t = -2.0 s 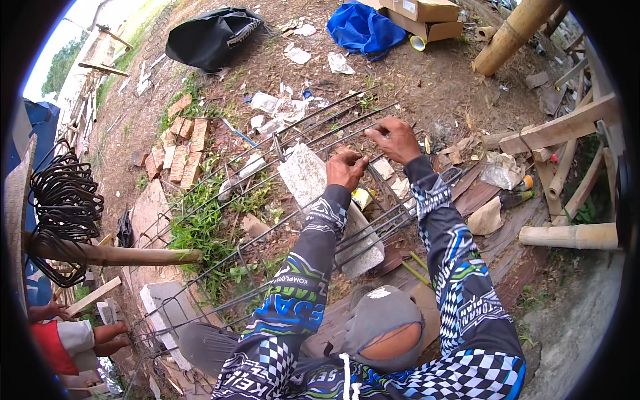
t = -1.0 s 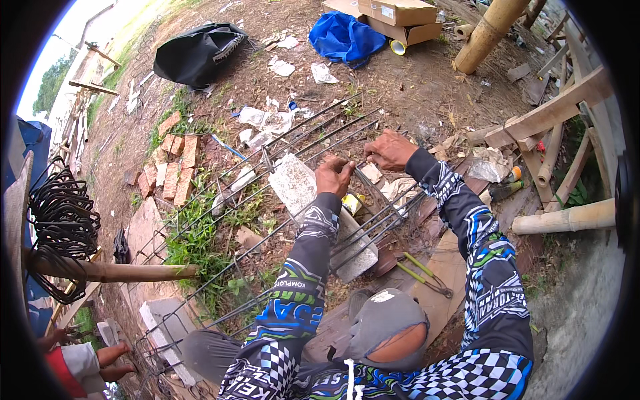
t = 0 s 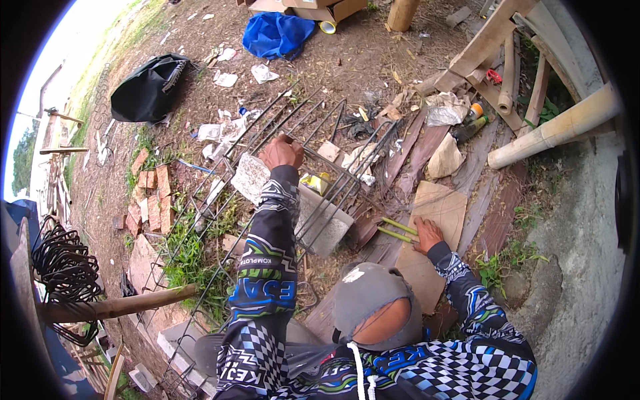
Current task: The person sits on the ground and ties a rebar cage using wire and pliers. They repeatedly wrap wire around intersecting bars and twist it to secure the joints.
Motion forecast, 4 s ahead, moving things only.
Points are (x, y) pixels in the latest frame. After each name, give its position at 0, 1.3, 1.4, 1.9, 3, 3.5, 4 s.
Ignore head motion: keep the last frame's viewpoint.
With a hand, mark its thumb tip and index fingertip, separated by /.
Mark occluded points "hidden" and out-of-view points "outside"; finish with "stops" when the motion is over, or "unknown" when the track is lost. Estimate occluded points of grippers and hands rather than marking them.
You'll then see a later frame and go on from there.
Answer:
green-handled pliers: (404, 233) (288, 109) (287, 109) (287, 106) (276, 105) (284, 105) (266, 117)
left hand: (291, 144)/(288, 140) (292, 145)/(287, 140) (292, 143)/(283, 134) (291, 138)/(275, 130) (260, 115)/(255, 116) (291, 147)/(289, 142) (291, 147)/(289, 145)
right hand: (411, 249)/(416, 224) (283, 108)/(280, 100) (284, 109)/(280, 102) (284, 103)/(275, 107) (270, 101)/(266, 110) (279, 97)/(274, 102) (265, 108)/(257, 111)

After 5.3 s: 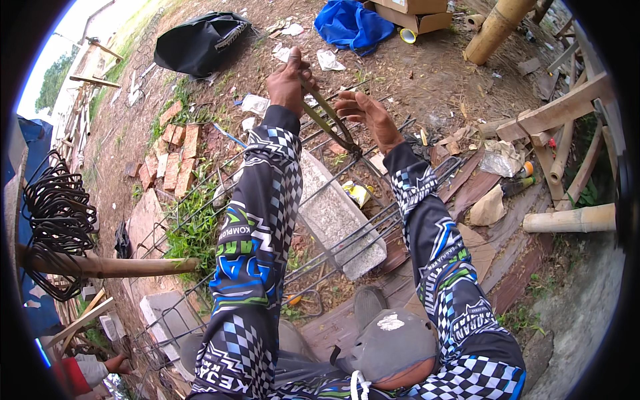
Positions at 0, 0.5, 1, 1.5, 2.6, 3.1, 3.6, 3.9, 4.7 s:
green-handled pliers: (326, 118) (321, 127) (322, 94) (321, 108) (339, 120) (314, 121) (309, 109) (391, 95) (412, 229)
left hand: (294, 49)/(304, 64) (266, 67)/(278, 80) (343, 57)/(337, 73) (307, 49)/(313, 78) (343, 56)/(346, 76) (307, 53)/(308, 80) (323, 77)/(305, 86) (304, 122)/(298, 113) (309, 247)/(300, 236)
right hand: (346, 106)/(339, 105) (369, 181)/(379, 175) (315, 127)/(327, 103) (303, 125)/(306, 108) (314, 128)/(319, 115) (297, 131)/(304, 109) (308, 127)/(318, 119) (386, 60)/(380, 77) (407, 216)/(413, 187)

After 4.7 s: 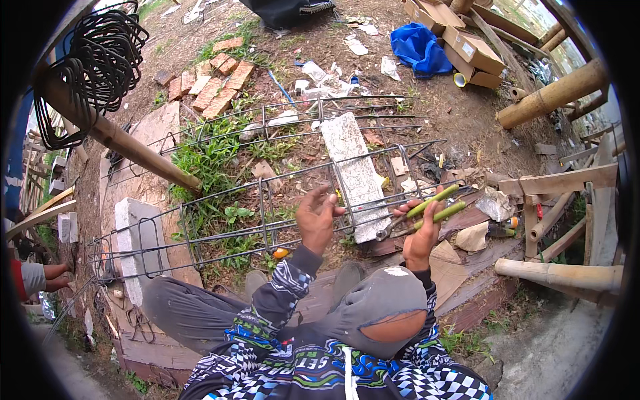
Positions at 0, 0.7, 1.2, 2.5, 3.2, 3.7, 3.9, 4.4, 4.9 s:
green-handled pliers: (425, 213) (378, 177) stops
thin piece of tie wire: hidden hidden (441, 259) hidden (227, 111) (186, 191) (192, 189) (188, 206) (149, 250)
left hand: (337, 197)/(329, 187) (298, 188)/(297, 187) (346, 222)/(344, 225) (245, 203)/(242, 201) (266, 275)/(261, 267) (163, 178)/(174, 164) (171, 177)/(190, 167) (124, 179)/(137, 171) (79, 221)/(80, 210)
right hand: (428, 199)/(434, 184) (365, 220)/(368, 214) (430, 262)/(437, 261) (529, 161)/(525, 147) (239, 80)/(230, 98) (194, 194)/(199, 193) (198, 193)/(200, 193) (240, 222)/(242, 211) (261, 277)/(268, 286)

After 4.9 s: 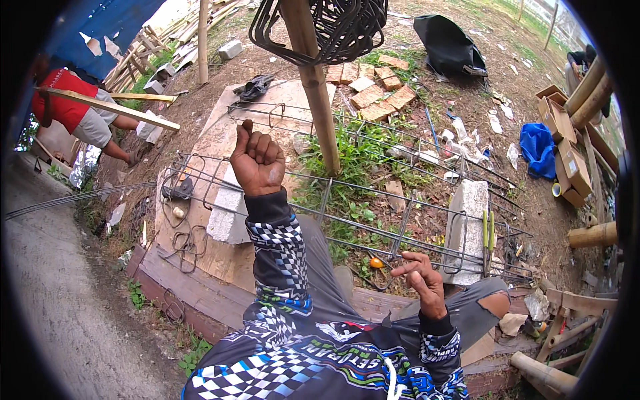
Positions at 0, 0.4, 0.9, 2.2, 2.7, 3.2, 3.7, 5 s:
thin piece of tie wire: (325, 203) (322, 218) (332, 212) (418, 199) (402, 201) (406, 201) (404, 197) (413, 203)
left hand: (234, 127)/(246, 119) (232, 117)/(241, 113) (232, 85)/(241, 83) (399, 201)/(405, 191) (399, 200)/(404, 194) (403, 183)/(409, 185) (405, 177)/(396, 170) (414, 199)/(411, 195)
right hand: (410, 272)/(402, 283) (387, 302)/(386, 318) (395, 301)/(378, 299) (441, 204)/(439, 205) (389, 259)/(397, 255) (406, 240)/(409, 236) (401, 225)/(409, 223) (413, 207)/(414, 203)

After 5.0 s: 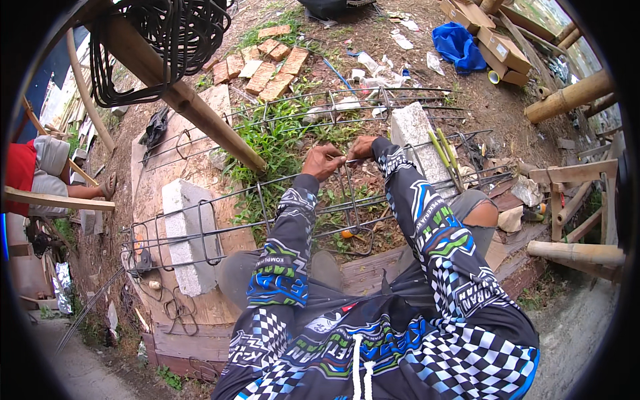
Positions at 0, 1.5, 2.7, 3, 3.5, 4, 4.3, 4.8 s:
green-handled pliers: (448, 159) (448, 159) (444, 160) (447, 144) (364, 121) (353, 124) (353, 116) (320, 116)
thin piece of tie wire: (344, 160) (334, 152) (330, 159) (329, 157) (331, 156) (331, 157) (328, 159) hidden
left hand: (342, 158)/(337, 155) (337, 160)/(326, 155) (327, 147)/(324, 152) (326, 146)/(329, 154) (327, 146)/(329, 149) (326, 146)/(326, 142) (322, 140)/(324, 138) (300, 41)/(323, 47)
right hand: (346, 164)/(346, 159) (328, 150)/(324, 137) (429, 135)/(444, 129) (433, 144)/(448, 141) (355, 119)/(368, 102) (345, 120)/(355, 108) (340, 104)/(341, 112) (301, 122)/(314, 122)

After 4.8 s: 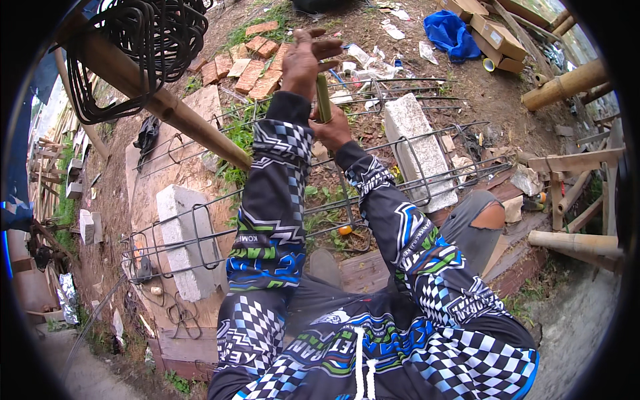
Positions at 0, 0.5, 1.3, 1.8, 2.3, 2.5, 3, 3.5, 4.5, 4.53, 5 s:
green-handled pliers: (325, 110) (362, 107) (340, 90) (336, 85) (328, 91) (345, 102) (323, 100) (330, 94) (319, 102) (320, 98) (327, 172)
left hand: (304, 31)/(328, 38) (380, 84)/(364, 96) (367, 71)/(346, 76) (353, 63)/(340, 76) (359, 72)/(339, 83) (369, 81)/(349, 89) (343, 70)/(325, 76) (348, 78)/(334, 79) (341, 76)/(323, 79) (339, 74)/(323, 80) (279, 116)/(296, 121)
right hand: (307, 115)/(321, 115) (336, 104)/(329, 106) (321, 113)/(321, 111) (315, 111)/(321, 109) (310, 116)/(315, 113) (314, 116)/(322, 113) (310, 122)/(310, 117) (307, 128)/(314, 121) (314, 126)/(327, 121) (315, 127)/(327, 122) (336, 161)/(329, 167)

